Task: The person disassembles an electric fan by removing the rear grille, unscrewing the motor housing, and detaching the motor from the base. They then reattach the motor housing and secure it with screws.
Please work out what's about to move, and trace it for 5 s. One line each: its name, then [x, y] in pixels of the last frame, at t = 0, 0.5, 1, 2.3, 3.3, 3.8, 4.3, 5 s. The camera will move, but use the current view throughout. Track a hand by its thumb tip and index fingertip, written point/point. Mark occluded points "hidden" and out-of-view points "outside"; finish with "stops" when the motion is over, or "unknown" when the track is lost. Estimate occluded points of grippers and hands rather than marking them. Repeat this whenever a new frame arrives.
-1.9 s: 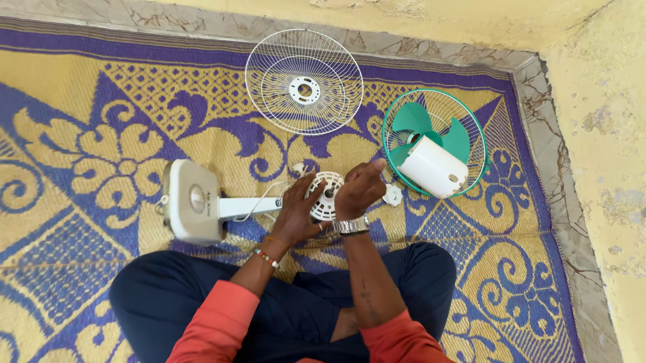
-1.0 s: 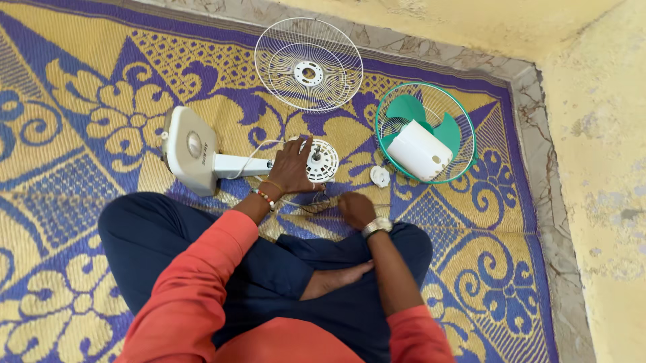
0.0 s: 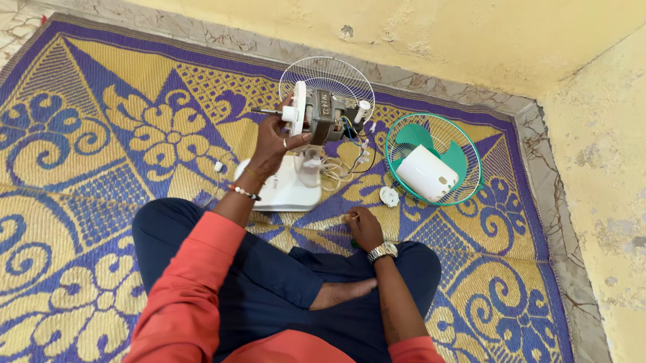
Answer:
white fan body with motor: [307, 146] [297, 167] [294, 174] [310, 169] [310, 168] [300, 155] [298, 151] [301, 150]
left hand: [307, 140]/[294, 99] [300, 171]/[298, 126] [297, 201]/[293, 138] [304, 177]/[269, 118] [302, 178]/[290, 135] [348, 192]/[353, 154] [344, 180]/[350, 169] [343, 180]/[347, 171]
right hand: [346, 217]/[350, 213] [341, 223]/[343, 214] [336, 224]/[343, 210] [376, 189]/[392, 170] [370, 181]/[362, 188] [362, 194]/[365, 189] [362, 186]/[378, 171] [352, 197]/[362, 193]

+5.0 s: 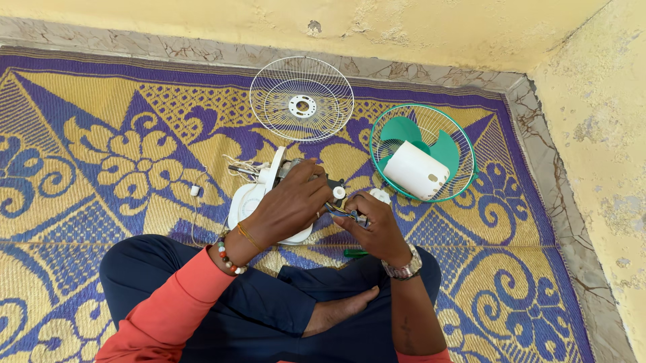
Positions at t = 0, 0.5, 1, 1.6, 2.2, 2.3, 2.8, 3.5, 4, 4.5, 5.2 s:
white fan body with motor: [270, 182] [275, 181] [271, 180] [267, 182] [277, 218] [277, 221] [264, 181] [258, 181] [270, 186] [289, 194] [288, 196]
left hand: [324, 205]/[326, 196] [322, 208]/[337, 187] [329, 206]/[337, 190] [329, 196]/[336, 190] [322, 200]/[329, 198] [318, 202]/[325, 198] [311, 205]/[325, 185] [323, 200]/[330, 175] [326, 200]/[332, 185] [329, 227]/[328, 215] [336, 240]/[337, 224]
right hand: [336, 221]/[348, 215] [345, 211]/[344, 205] [347, 204]/[347, 192] [348, 193]/[345, 181] [343, 210]/[347, 204] [339, 215]/[346, 207] [341, 221]/[343, 216] [341, 210]/[347, 206] [345, 203]/[352, 198] [351, 214]/[357, 203] [335, 221]/[343, 219]

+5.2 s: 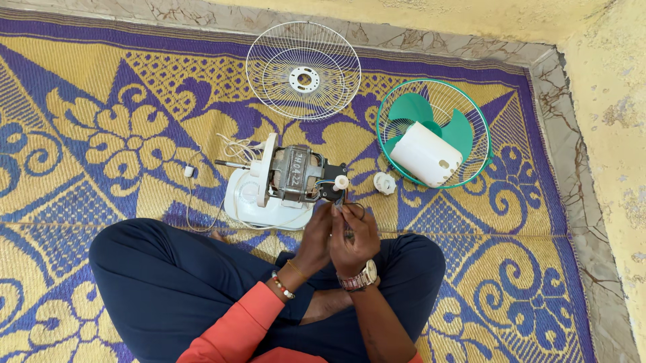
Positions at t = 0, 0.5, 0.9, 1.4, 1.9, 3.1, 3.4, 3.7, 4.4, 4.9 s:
white fan body with motor: [286, 182] [280, 182] [285, 184] [283, 186] [283, 184] [283, 183] [284, 179] [287, 175] [286, 177] [295, 172]
white cylindrical motor housing: [425, 155] [425, 155] [425, 155] [425, 155] [425, 155] [425, 155] [425, 155] [425, 155] [438, 150] [433, 208]
left hand: [337, 227]/[338, 210] [327, 222]/[330, 208] [323, 231]/[322, 221] [326, 217]/[313, 202] [322, 209]/[323, 206] [320, 208]/[310, 188] [321, 199]/[325, 192] [322, 197]/[328, 196] [324, 199]/[330, 198] [330, 196]/[337, 193]
right hand: [336, 209]/[345, 209] [369, 179]/[366, 169] [315, 171]/[314, 143] [326, 207]/[337, 182] [327, 205]/[333, 189] [335, 200]/[342, 186] [339, 200]/[345, 186] [364, 193]/[364, 184] [436, 179]/[476, 149] [450, 250]/[478, 188]

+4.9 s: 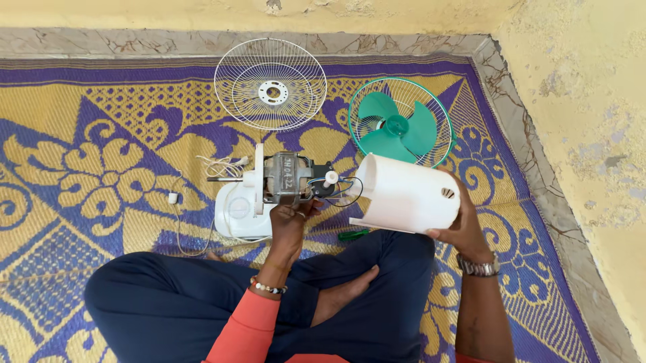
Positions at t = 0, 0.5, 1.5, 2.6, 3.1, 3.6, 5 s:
white fan body with motor: [273, 186] [276, 192] [261, 199] stops
white cylindrical motor housing: [407, 197] [365, 193] [322, 193] [313, 195] [314, 193] [314, 190] [312, 179]
left hand: [310, 203]/[316, 199] [312, 206]/[317, 204] [308, 223]/[302, 200] [304, 228]/[307, 205] [304, 229]/[308, 210] stops
right hand: [429, 234]/[443, 174] [383, 227]/[408, 163] [352, 219]/[374, 154] [345, 220]/[365, 154] [345, 220]/[367, 155] [348, 213]/[364, 148] [350, 200]/[356, 133]

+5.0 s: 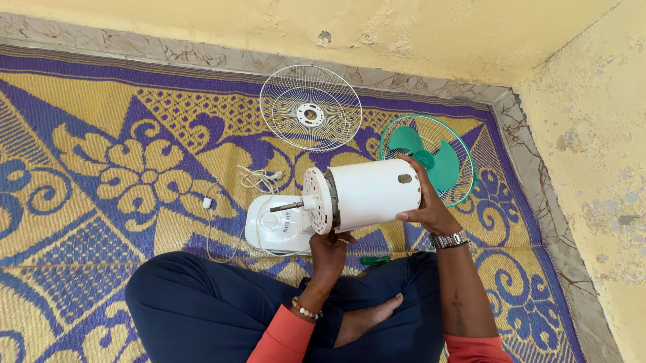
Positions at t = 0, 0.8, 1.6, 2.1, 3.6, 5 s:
left hand: [342, 242]/[347, 224] [339, 237]/[342, 225] [339, 235]/[343, 224] [340, 239]/[346, 226] [336, 226]/[348, 229] [342, 226]/[345, 226]
right hand: [400, 218]/[405, 157] [394, 219]/[403, 160] [392, 226]/[410, 166] [397, 218]/[405, 159] [393, 228]/[405, 158] [390, 204]/[397, 149]

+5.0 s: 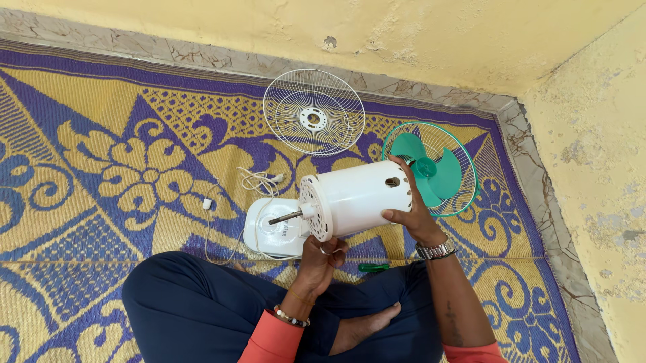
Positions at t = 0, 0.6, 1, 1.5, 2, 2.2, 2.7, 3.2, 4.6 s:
white cylindrical motor housing: [364, 197] [363, 197] [366, 195] [364, 198] [372, 195] [373, 193] [368, 196] [367, 195] [359, 211]
left hand: [337, 235]/[341, 234] [339, 244]/[340, 234] [341, 242]/[338, 231] [335, 243]/[318, 246] [319, 237]/[313, 226] [315, 240]/[293, 190] [307, 225]/[312, 189] [304, 206]/[319, 186] [305, 194]/[329, 186]
right hand: [384, 214]/[393, 158] [385, 222]/[395, 159] [388, 214]/[393, 156] [383, 212]/[395, 161] [390, 217]/[402, 159] [392, 215]/[404, 158] [389, 216]/[397, 158] [386, 213]/[397, 160] [370, 247]/[402, 184]

